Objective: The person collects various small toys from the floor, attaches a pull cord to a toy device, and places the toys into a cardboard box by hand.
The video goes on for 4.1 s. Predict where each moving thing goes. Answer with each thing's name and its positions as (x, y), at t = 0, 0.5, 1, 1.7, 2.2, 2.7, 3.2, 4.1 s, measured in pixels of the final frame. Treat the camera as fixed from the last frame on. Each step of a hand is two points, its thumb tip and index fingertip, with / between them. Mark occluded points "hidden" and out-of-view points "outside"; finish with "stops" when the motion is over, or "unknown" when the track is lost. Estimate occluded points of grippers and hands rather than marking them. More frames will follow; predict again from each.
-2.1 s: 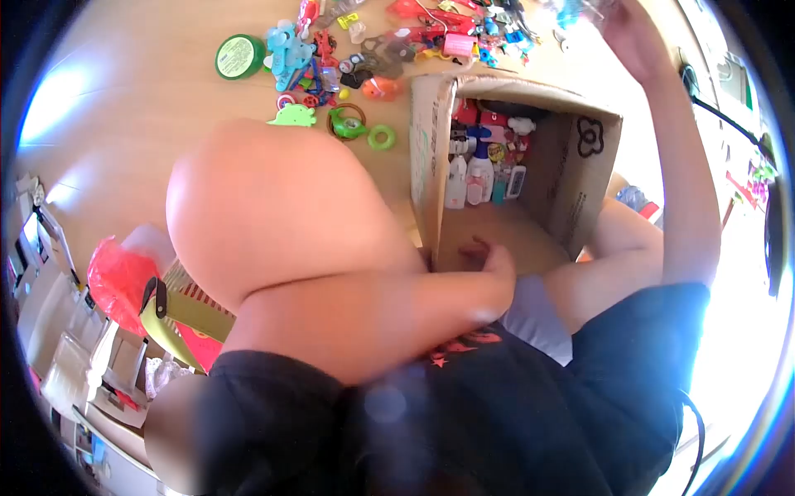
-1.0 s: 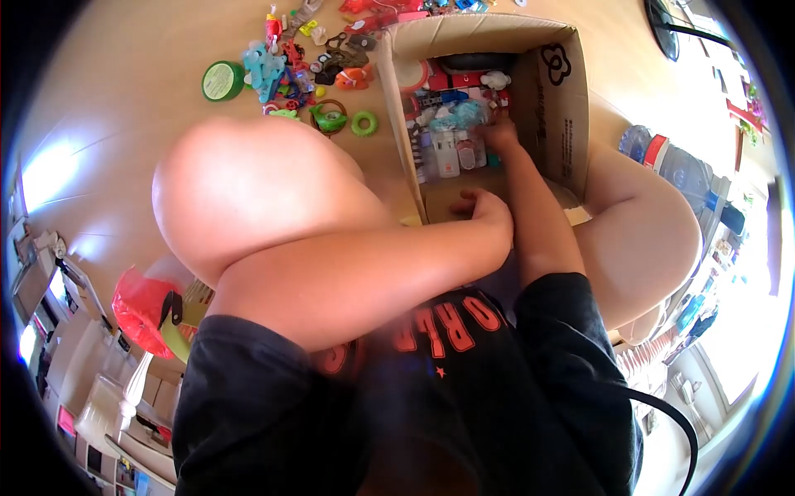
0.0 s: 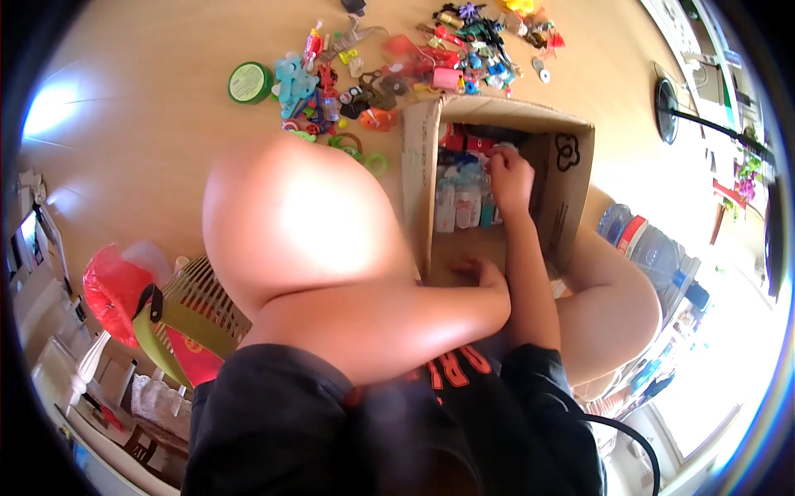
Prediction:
cardboard box: (497, 186) (495, 186) (508, 163) (500, 171) (488, 191) (494, 184) stops
blue and white toy gun: (293, 84) (293, 84) (285, 84) (296, 104) (508, 161) (474, 158) (480, 155) (482, 153)
left hand: (456, 310)/(456, 291) (465, 296)/(463, 277) (462, 289)/(462, 273) (459, 291)/(460, 276) (449, 293)/(450, 279) (454, 293)/(452, 280) (451, 294)/(463, 272) (455, 292)/(463, 269)
right hand: (498, 159)/(492, 155) (441, 35)/(431, 31) (294, 75)/(288, 55) (299, 101)/(291, 85) (517, 155)/(500, 131) (481, 161)/(477, 145) (504, 160)/(508, 141) (503, 173)/(515, 160)

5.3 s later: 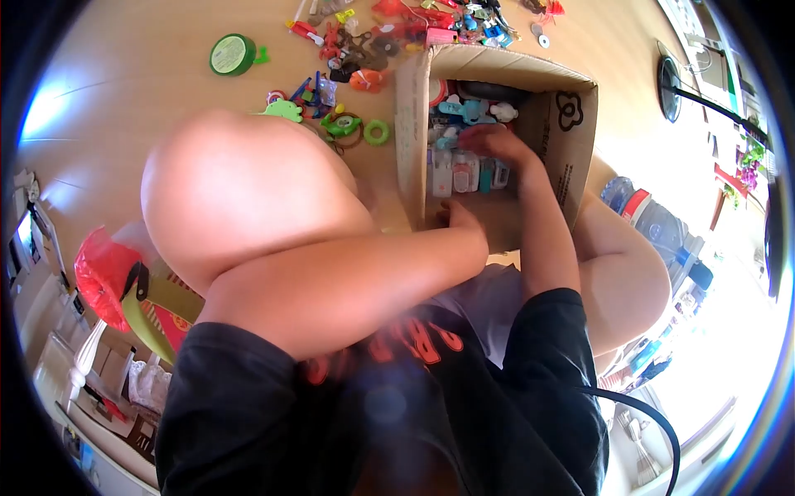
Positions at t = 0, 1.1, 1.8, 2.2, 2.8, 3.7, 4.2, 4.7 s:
cardboard box: (494, 146) (478, 133) (462, 135) (498, 120) (496, 130) (490, 125) (487, 128) (512, 137)
yellow duck toy with handle: outside outside outside hidden (510, 161) (486, 174) (479, 220) (479, 220)
left hand: (448, 257)/(458, 233) (460, 247)/(463, 223) (490, 224)/(482, 205) (545, 229)/(529, 208) (538, 216)/(528, 202) (538, 214)/(528, 199) (568, 211)/(561, 193) (558, 241)/(558, 219)
right hand: (472, 138)/(461, 138) outside outside outside (506, 148)/(503, 143) (482, 165)/(457, 179) (487, 79)/(466, 64) (556, 64)/(533, 51)

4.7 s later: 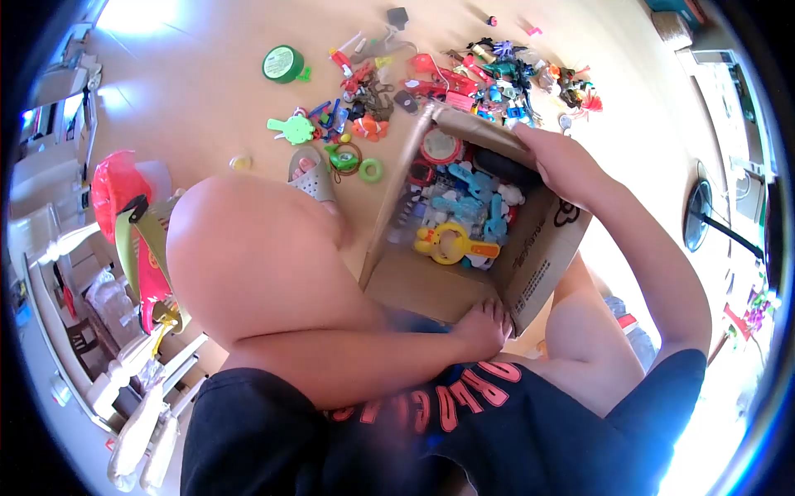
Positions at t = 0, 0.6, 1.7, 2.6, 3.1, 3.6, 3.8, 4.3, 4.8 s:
cardboard box: (472, 217) (464, 274) (434, 243) (445, 285) (454, 291) (462, 279) (469, 277) (463, 253) (460, 241)
orange fish toy: (369, 128) (369, 128) (355, 130) (446, 275) (399, 267) (394, 262) (404, 264) stops
left hand: (494, 334)/(503, 313) (406, 357)/(426, 336) (364, 324)/(389, 315) (351, 320)/(361, 312) (351, 313)/(361, 310) (358, 312)/(366, 303) (362, 318)/(372, 305) (369, 331)/(397, 315) (370, 336)/(384, 320)
right hand: (536, 153)/(516, 136) (537, 239)/(534, 220) (366, 130)/(366, 117) (457, 286)/(461, 287) (407, 269)/(405, 274) (395, 272)/(396, 282) (431, 262)/(434, 265) (349, 209)/(362, 212) (330, 166)/(344, 149)

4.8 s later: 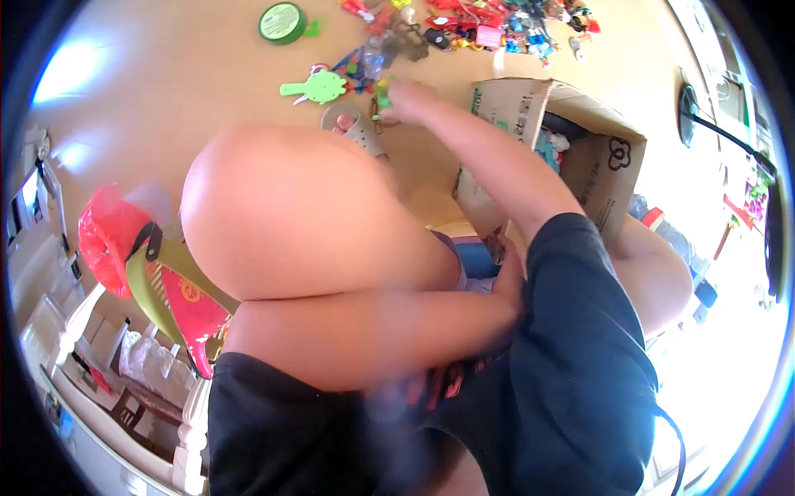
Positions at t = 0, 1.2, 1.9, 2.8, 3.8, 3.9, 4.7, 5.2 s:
cardboard box: (553, 161) (568, 177) (556, 174) (517, 93) (565, 171) stops
small bright green toy: (384, 94) (488, 158) hidden hidden (528, 172) stops
light green toy fan with handle: (319, 87) (319, 87) (319, 87) (320, 74) (587, 153) (587, 145) (553, 157) (546, 171)
left hand: (491, 278)/(497, 258) (495, 259)/(505, 238) (488, 277)/(513, 253) (410, 236)/(396, 191) (495, 255)/(495, 252) stops
right hand: (381, 116)/(391, 95) (488, 162)/(497, 165) (517, 108)/(514, 112) (332, 101)/(317, 78) (594, 161)/(604, 144) (590, 156)/(603, 143) (543, 188)/(556, 158) (548, 169)/(571, 148)

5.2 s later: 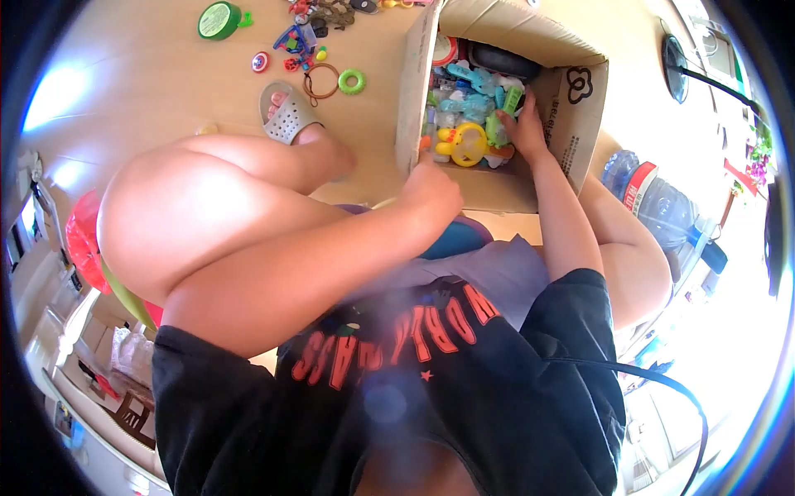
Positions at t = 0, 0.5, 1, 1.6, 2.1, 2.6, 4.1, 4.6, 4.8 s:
cardboard box: (499, 105) (500, 101) (498, 101) (501, 104) (497, 104) (501, 104) (449, 54) (452, 51) (462, 65)
light green toy fan with handle: (502, 120) (479, 104) (449, 101) (442, 105) (450, 91) (453, 89) hidden hidden hidden
olive brown military toy: (332, 12) (332, 12) (332, 12) (332, 12) (332, 12) (332, 12) (325, 11) (332, 7) outside
left hand: (426, 208)/(429, 207) (424, 210)/(430, 205) (428, 206)/(432, 198) (432, 203)/(434, 196) (433, 202)/(436, 192) (432, 201)/(435, 194) (287, 173)/(295, 163) (300, 153)/(306, 150) (336, 160)/(341, 158)
right hand: (501, 116)/(526, 90) (488, 85)/(490, 70) (467, 96)/(477, 63) (462, 104)/(454, 80) (435, 113)/(432, 104) (420, 116)/(431, 102) (329, 19)/(333, 6) (331, 20)/(345, 3) outside

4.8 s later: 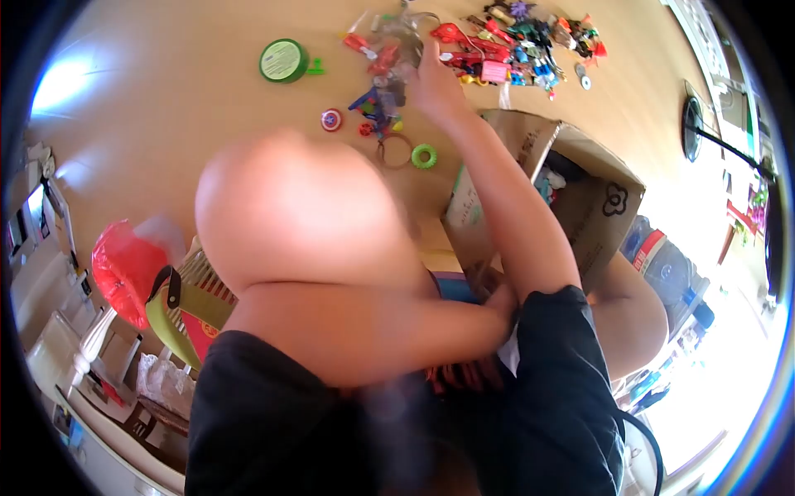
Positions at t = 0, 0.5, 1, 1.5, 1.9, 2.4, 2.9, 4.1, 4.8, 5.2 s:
cardboard box: (550, 198) (545, 213) (555, 215) (554, 212) (551, 210) (546, 196) (549, 169) (564, 172) (568, 183) (566, 180)
olive brown military toy: (404, 50) (573, 229) (542, 188) (534, 179) (529, 162) (529, 162) (529, 162) hidden hidden hidden
gray brown toy figure: hidden hidden hidden hidden (567, 34) (567, 34) (567, 34) (619, 172) (559, 161) (555, 165)
left hand: (439, 265)/(439, 261) (471, 290)/(469, 287) (477, 295)/(485, 286) (482, 295)/(487, 281) (523, 308)/(526, 297) (528, 286)/(539, 271) (562, 258)/(575, 239) (587, 260)/(570, 247) (615, 261)/(608, 240) (619, 266)/(611, 243)
right hand: (404, 71)/(427, 53) (584, 241)/(581, 211) (555, 194)/(553, 189) (552, 190)/(553, 187) (606, 175)/(609, 153) (614, 108)/(610, 103) (606, 70)/(604, 58) (633, 162)/(620, 151) (577, 152)/(560, 156) (565, 158)/(558, 155)

